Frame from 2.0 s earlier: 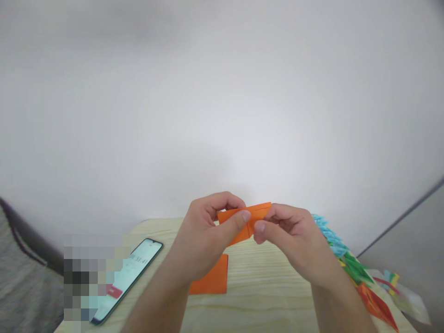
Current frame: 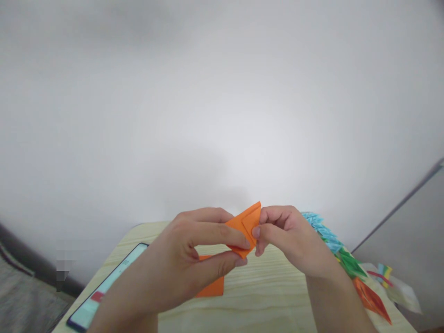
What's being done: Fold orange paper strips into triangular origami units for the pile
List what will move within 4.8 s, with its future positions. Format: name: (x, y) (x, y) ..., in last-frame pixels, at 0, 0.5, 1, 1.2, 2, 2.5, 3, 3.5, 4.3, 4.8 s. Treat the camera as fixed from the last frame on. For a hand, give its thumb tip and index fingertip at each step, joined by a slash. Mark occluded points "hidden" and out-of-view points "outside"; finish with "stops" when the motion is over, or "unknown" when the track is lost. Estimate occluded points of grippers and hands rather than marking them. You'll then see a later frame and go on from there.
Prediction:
folded orange paper: (245, 228) (248, 216) (250, 206) (250, 206) (249, 234) (259, 208) (259, 209) (259, 208) (261, 208) (257, 213)
left hand: (239, 254)/(255, 254) (246, 230)/(242, 234) (249, 215)/(240, 216) (250, 211)/(240, 207) (252, 236)/(251, 208) (246, 212)/(250, 230) (251, 218)/(256, 229) (248, 219)/(250, 227) (250, 215)/(249, 215) (247, 211)/(244, 206)
right hand: (253, 231)/(250, 241) (250, 229)/(251, 239) (252, 216)/(259, 226) (254, 215)/(257, 226) (250, 226)/(253, 238) (265, 203)/(261, 211) (265, 201)/(260, 210) (265, 202)/(259, 208) (262, 205)/(255, 209) (259, 209)/(253, 213)

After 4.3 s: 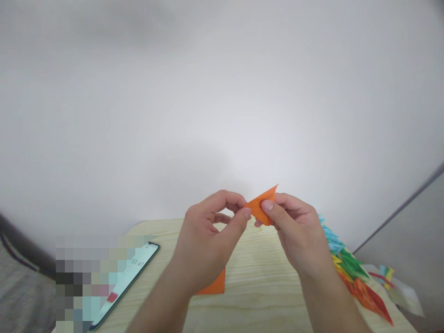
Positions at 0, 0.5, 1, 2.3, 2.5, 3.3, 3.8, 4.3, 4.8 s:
folded orange paper: (262, 205) (259, 210) (258, 216) (251, 211) (248, 211) (246, 221) (245, 223) (240, 219) (242, 218)
left hand: (251, 212)/(250, 212) (249, 208)/(245, 202) (248, 212)/(248, 209) (253, 205)/(252, 205) (252, 205)/(250, 207) (252, 211)/(250, 219) (248, 211)/(245, 220) (243, 205)/(240, 215) (245, 205)/(243, 213)
right hand: (263, 202)/(257, 206) (260, 206)/(255, 210) (260, 206)/(257, 212) (254, 213)/(256, 221) (252, 214)/(252, 218) (254, 215)/(252, 223) (255, 218)/(257, 234) (258, 220)/(258, 223) (253, 231)/(250, 220)

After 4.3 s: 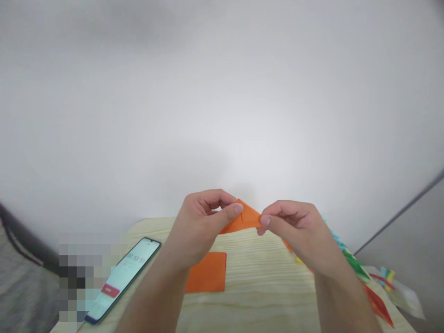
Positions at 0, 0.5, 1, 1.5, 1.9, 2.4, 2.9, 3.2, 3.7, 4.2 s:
folded orange paper: (242, 218) (244, 217) (246, 217) (248, 217) (250, 220) (258, 211) (256, 206) (257, 207) (267, 210) (262, 207)
left hand: (245, 204)/(242, 214) (247, 204)/(245, 212) (249, 203)/(243, 213) (249, 203)/(245, 212) (254, 205)/(250, 215) (259, 222)/(254, 220) (255, 214)/(248, 213) (252, 212)/(247, 213) (256, 214)/(252, 203) (250, 210)/(246, 224)
right hand: (260, 219)/(260, 222) (255, 230)/(253, 219) (261, 227)/(260, 216) (260, 222)/(259, 221) (256, 229)/(252, 229) (262, 214)/(263, 216) (267, 210)/(268, 206) (268, 208)/(275, 194) (260, 215)/(261, 225) (268, 213)/(263, 226)

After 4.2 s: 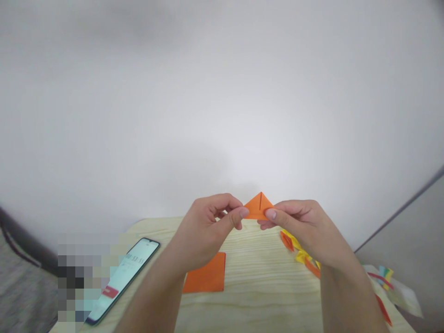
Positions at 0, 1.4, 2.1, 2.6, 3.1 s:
folded orange paper: (261, 207) (260, 200) (263, 206) (263, 211) (261, 198)
left hand: (249, 210)/(245, 224) (244, 204)/(242, 219) (246, 206)/(248, 203) (252, 210)/(254, 211) (244, 200)/(243, 200)
right hand: (267, 213)/(262, 226) (270, 202)/(267, 214) (264, 207)/(264, 210) (262, 211)/(257, 212) (264, 205)/(263, 192)

